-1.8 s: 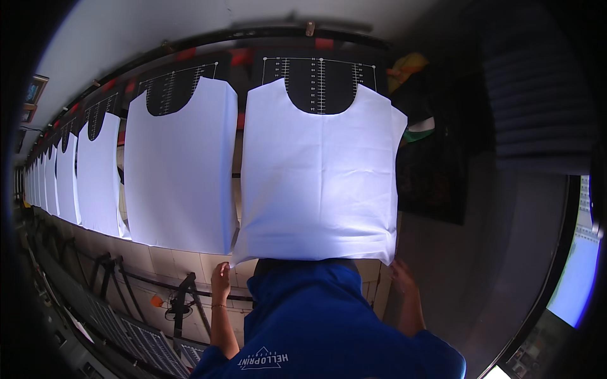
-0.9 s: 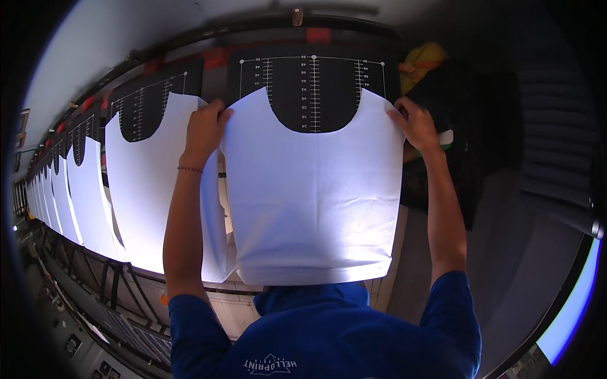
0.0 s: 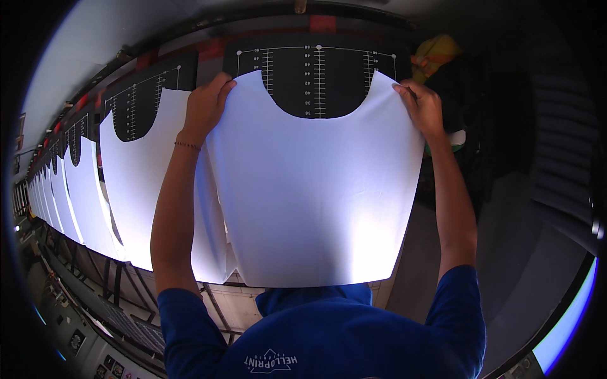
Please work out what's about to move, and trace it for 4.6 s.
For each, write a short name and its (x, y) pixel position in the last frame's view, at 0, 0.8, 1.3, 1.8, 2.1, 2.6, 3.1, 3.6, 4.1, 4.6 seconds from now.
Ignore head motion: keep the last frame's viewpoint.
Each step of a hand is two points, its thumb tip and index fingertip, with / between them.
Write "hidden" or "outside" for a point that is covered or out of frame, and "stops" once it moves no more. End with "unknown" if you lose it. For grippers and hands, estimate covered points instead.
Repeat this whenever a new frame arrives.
left hand: (233, 83)/(227, 84) (243, 81)/(238, 80) (239, 79)/(234, 77) (230, 76)/(218, 67) (227, 216)/(246, 204) (223, 227)/(239, 222) (241, 285)/(248, 291) (244, 289)/(232, 284) (293, 178)/(272, 150) (334, 250)/(324, 224)
right hand: (397, 88)/(400, 86) (399, 90)/(406, 87) (400, 85)/(403, 83) (414, 84)/(423, 77) (402, 216)/(387, 214) (407, 220)/(417, 209) (289, 278)/(269, 258) (240, 245)/(223, 217) (365, 130)/(370, 92) (360, 155)/(376, 120)

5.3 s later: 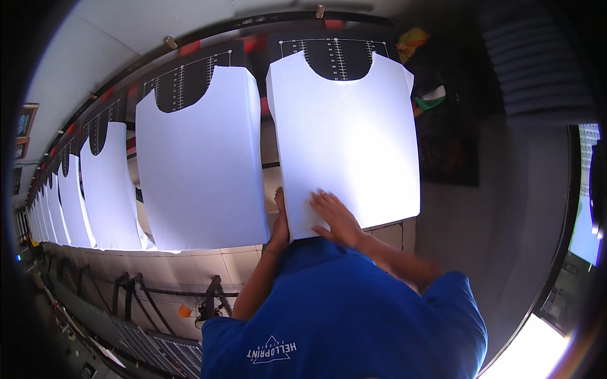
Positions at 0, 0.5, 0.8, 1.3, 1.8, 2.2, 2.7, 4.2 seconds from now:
left hand: (278, 204)/(294, 203) (236, 260)/(241, 264) (243, 292)/(249, 292) (192, 278)/(198, 274) (136, 291)/(140, 289) (113, 291)/(114, 290) (68, 274)/(70, 274) (48, 275)/(49, 273)
right hand: (313, 229)/(310, 201) (380, 99)/(396, 84) (335, 60)/(355, 48) (159, 279)/(154, 270) (115, 266)/(116, 259) (79, 285)/(80, 282) (67, 244)/(69, 239) (44, 263)/(45, 263)

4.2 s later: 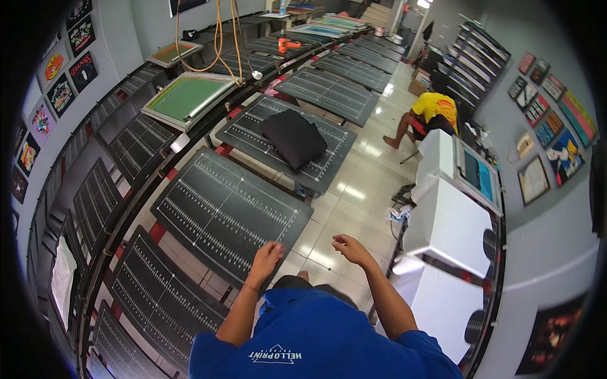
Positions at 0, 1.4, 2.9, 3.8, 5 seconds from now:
black shirt panel: (293, 138) (253, 162) (237, 172) hidden hidden
folded black fabric bundle: hidden (286, 125) (280, 121) outside hidden
left hand: (279, 246)/(282, 248) (241, 178)/(243, 182) (249, 194)/(243, 187) unknown
right hand: (334, 244)/(335, 239) (283, 140)/(288, 134) (295, 114)/(285, 114) outside unknown

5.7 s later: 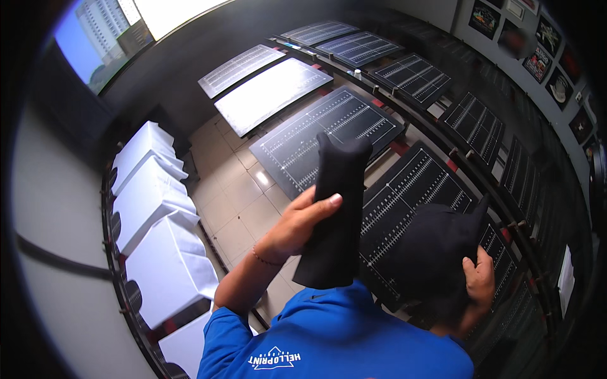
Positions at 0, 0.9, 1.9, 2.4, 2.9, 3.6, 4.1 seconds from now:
black shirt panel: (335, 210) (319, 168) (317, 160) (313, 156) (306, 157) (221, 74) (224, 63)
black shirt panel: hidden hidden hidden hidden hidden (320, 116) (258, 61)
folded black fabric bundle: (434, 256) (384, 196) stops
left hand: (332, 194)/(341, 187) (301, 155)/(309, 151) (296, 125)/(307, 136) (296, 126)/(297, 132) (286, 113)/(292, 118) (175, 36)/(181, 34) (236, 56)/(240, 54)
right hand: (465, 255)/(460, 241) (314, 166)/(327, 169) (305, 122)/(304, 125) (323, 131)/(322, 131) (301, 141)/(320, 131) (400, 97)/(421, 94) (250, 66)/(262, 61)

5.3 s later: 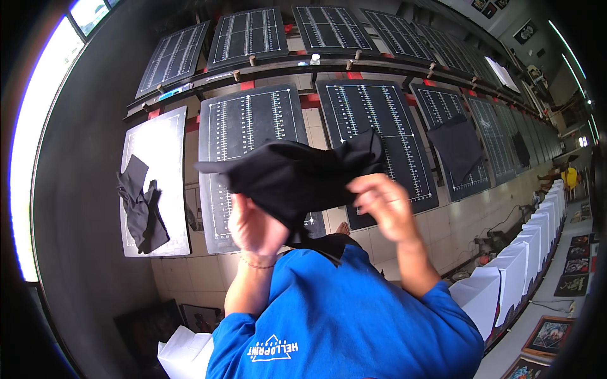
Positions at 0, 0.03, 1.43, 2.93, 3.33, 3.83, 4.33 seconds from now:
black shirt panel: (141, 207) (141, 207) (141, 207) (138, 201) (114, 204) (71, 218) (35, 202)
left hand: (225, 195)/(243, 164) (231, 193)/(250, 164) (256, 113)/(252, 103) (153, 224)/(157, 217) (121, 210)/(124, 208) (50, 210)/(42, 221) unknown
right hand: (361, 196)/(357, 187) (346, 204)/(345, 190) (438, 128)/(444, 121) (167, 221)/(170, 218) (134, 220)/(135, 219) (95, 189)/(90, 181) (68, 173)/(65, 162)

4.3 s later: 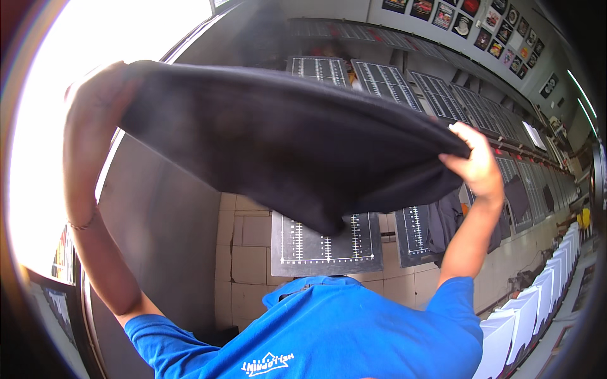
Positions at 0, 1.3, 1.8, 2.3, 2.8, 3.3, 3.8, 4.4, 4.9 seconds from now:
black shirt panel: (294, 142) (318, 200) (316, 213) (318, 253) (322, 230) (321, 230) (321, 228) (320, 215) (320, 214)
left hand: (119, 88)/(111, 88) (247, 274)/(247, 280) (260, 260)/(269, 262) (264, 314)/(264, 312) (276, 196)/(272, 183) (285, 175)/(284, 168) (280, 174)/(276, 173) (278, 159)/(275, 157) (279, 157)/(276, 155)
right hand: (439, 151)/(438, 137) (404, 241)/(401, 232) (382, 259)/(381, 261) (386, 308)/(388, 309) (363, 198)/(365, 186) (349, 172)/(351, 169) (354, 174)/(355, 172) (351, 155)/(353, 155) (352, 155)/(354, 154)

